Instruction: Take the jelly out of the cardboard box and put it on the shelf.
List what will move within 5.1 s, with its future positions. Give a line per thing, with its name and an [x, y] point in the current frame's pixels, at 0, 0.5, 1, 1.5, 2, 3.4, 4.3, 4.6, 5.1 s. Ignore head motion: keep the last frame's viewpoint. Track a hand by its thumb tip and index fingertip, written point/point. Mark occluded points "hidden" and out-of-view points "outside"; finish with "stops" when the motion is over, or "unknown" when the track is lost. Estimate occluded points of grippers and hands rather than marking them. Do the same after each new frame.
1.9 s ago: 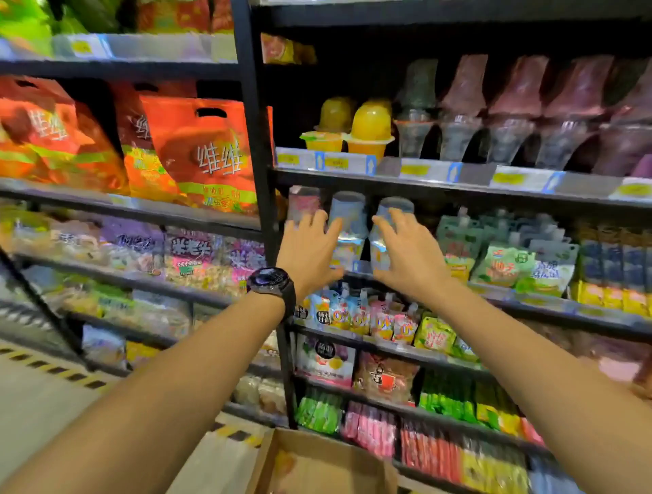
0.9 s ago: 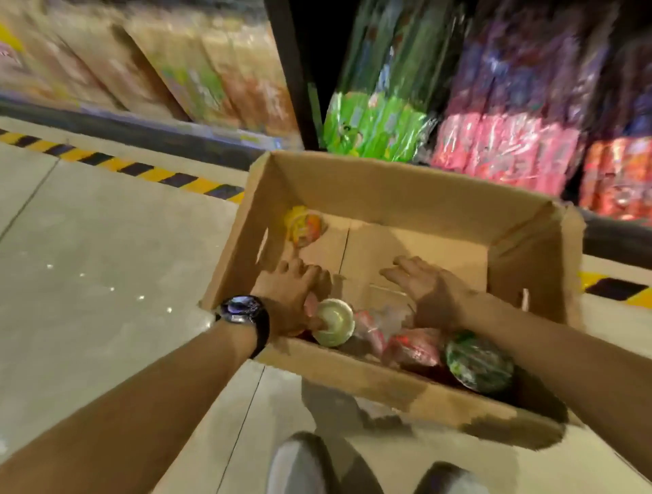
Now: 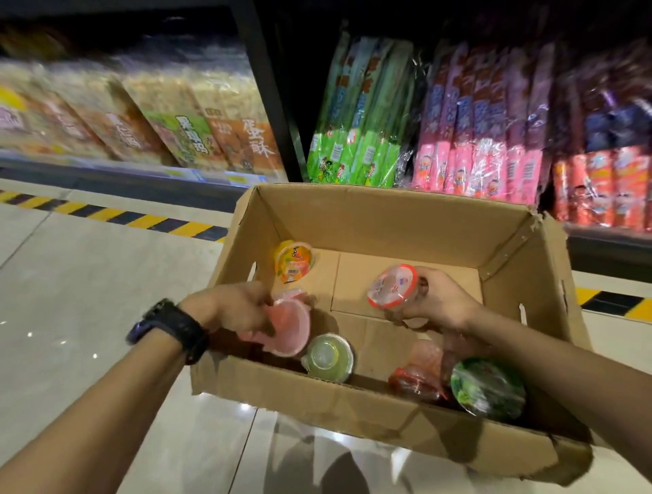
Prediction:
pink jelly cup with pink lid: [283, 326] [350, 50] hidden hidden hidden hidden hidden hidden hidden
clear jelly cup with orange-red lid: [398, 288] outside hidden hidden hidden hidden hidden hidden hidden
left hand: [277, 330]/[281, 322] [443, 79]/[396, 90] unknown
right hand: [393, 323]/[389, 284] [476, 146]/[512, 131] unknown

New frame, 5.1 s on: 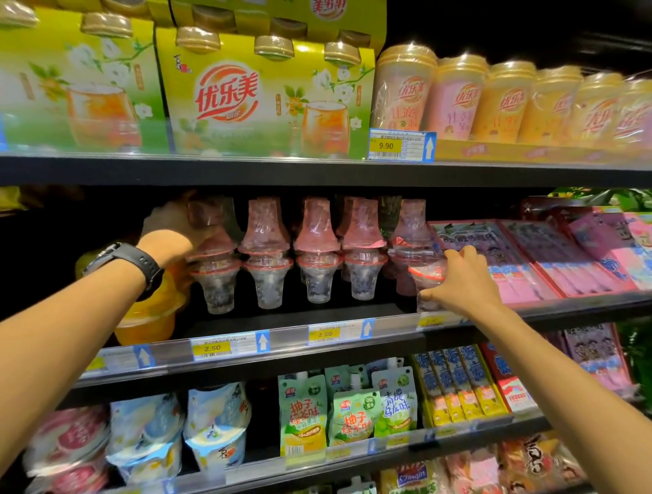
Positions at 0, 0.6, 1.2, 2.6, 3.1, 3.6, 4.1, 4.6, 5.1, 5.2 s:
green jelly cup: hidden hidden hidden outside outside outside outside outside outside [240, 469]
red jelly cup with red lid: hidden hidden hidden outside outside outside outside outside [390, 453] [413, 391]
left hand: [221, 230]/[197, 197] [193, 287]/[174, 233] outside/[114, 428] outside outside outside outside outside outside/[182, 488] [301, 474]/[232, 416]
right hand: [417, 291]/[447, 259] [276, 304]/[292, 250] [194, 480]/[207, 401] outside outside outside outside outside outside/[383, 438] [384, 446]/[408, 385]

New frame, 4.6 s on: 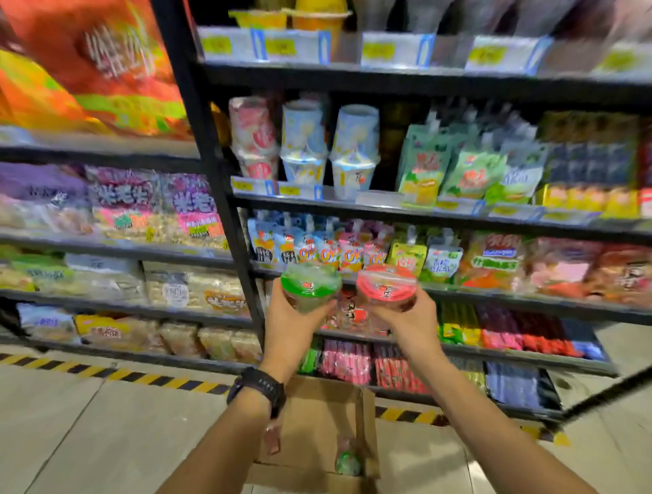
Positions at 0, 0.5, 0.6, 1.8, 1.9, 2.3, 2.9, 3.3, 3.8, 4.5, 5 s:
green jelly cup: [310, 287] [415, 60] [466, 5] [492, 1] outside outside outside outside stops
red jelly cup with red lid: [386, 290] [563, 92] [610, 48] [552, 18] [549, 18] [546, 22] [549, 21] [575, 18] stops
left hand: [335, 302]/[305, 274] [453, 97]/[400, 50] [500, 46]/outside [514, 23]/outside [506, 20]/outside [512, 15]/outside [526, 11]/outside outside [238, 70]/outside [268, 346]/[262, 308] [279, 422]/[273, 406]
right hand: [365, 307]/[384, 282] [520, 116]/[564, 71] [564, 75]/[610, 34] [541, 27]/outside [545, 27]/outside [560, 23]/outside [560, 25]/outside outside [312, 78]/outside [323, 355]/[330, 314] [330, 428]/[335, 412]

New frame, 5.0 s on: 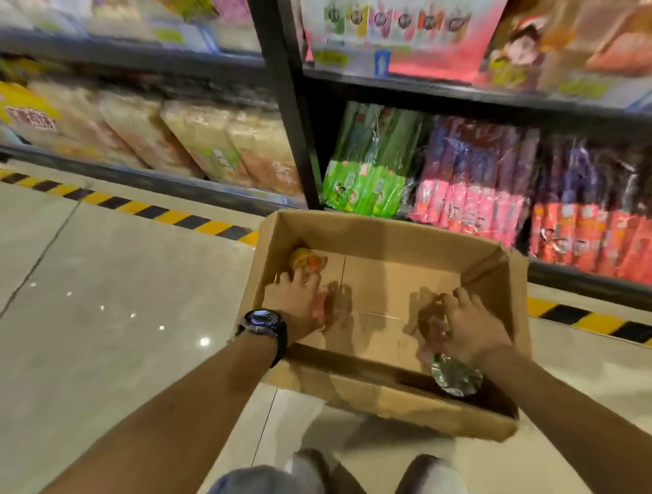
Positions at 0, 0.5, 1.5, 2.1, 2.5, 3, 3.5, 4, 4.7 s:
pink jelly cup with pink lid: [320, 307] [313, 315] [350, 282] hidden hidden hidden hidden hidden hidden
red jelly cup with red lid: [436, 328] [422, 340] [407, 287] hidden hidden hidden hidden hidden hidden
left hand: [325, 306]/[314, 276] [325, 295]/[313, 284] [358, 297]/[343, 267] unknown
right hand: [430, 333]/[440, 302] [409, 332]/[420, 316] [394, 308]/[403, 286] unknown

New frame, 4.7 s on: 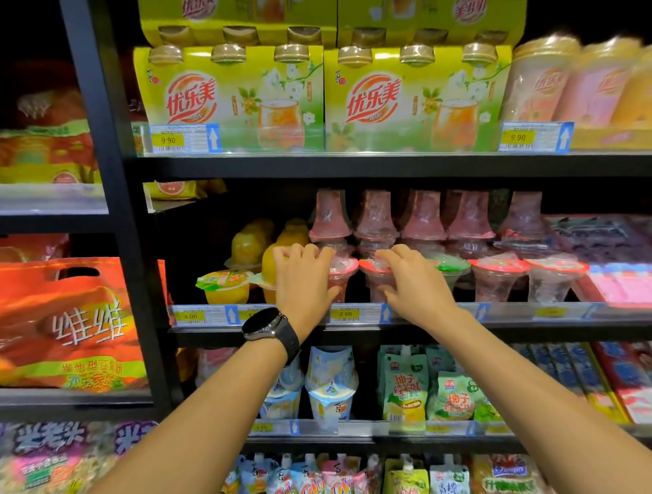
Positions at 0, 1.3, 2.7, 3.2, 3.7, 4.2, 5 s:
pink jelly cup with pink lid: [341, 275] [324, 278] stops
left hand: [341, 281]/[330, 248] [290, 317]/[273, 278] outside outside outside outside outside
right hand: [381, 284]/[378, 249] [336, 336]/[350, 272] outside outside outside outside outside

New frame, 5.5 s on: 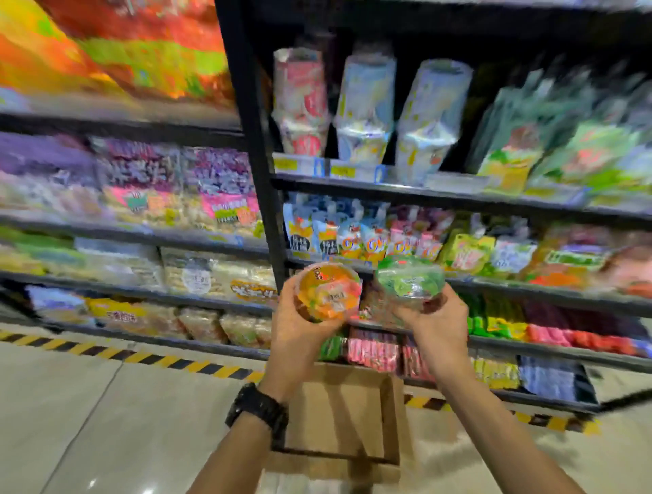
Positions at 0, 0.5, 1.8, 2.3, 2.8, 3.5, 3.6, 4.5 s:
orange fruit jelly cup: [328, 291] [340, 15] outside outside hidden hidden hidden hidden
green jelly cup: [409, 284] outside outside outside outside outside outside outside
left hand: [357, 313]/[321, 273] [395, 42]/outside outside outside outside outside outside outside
right hand: [388, 307]/[404, 281] [459, 55]/[510, 3] outside outside outside outside outside outside

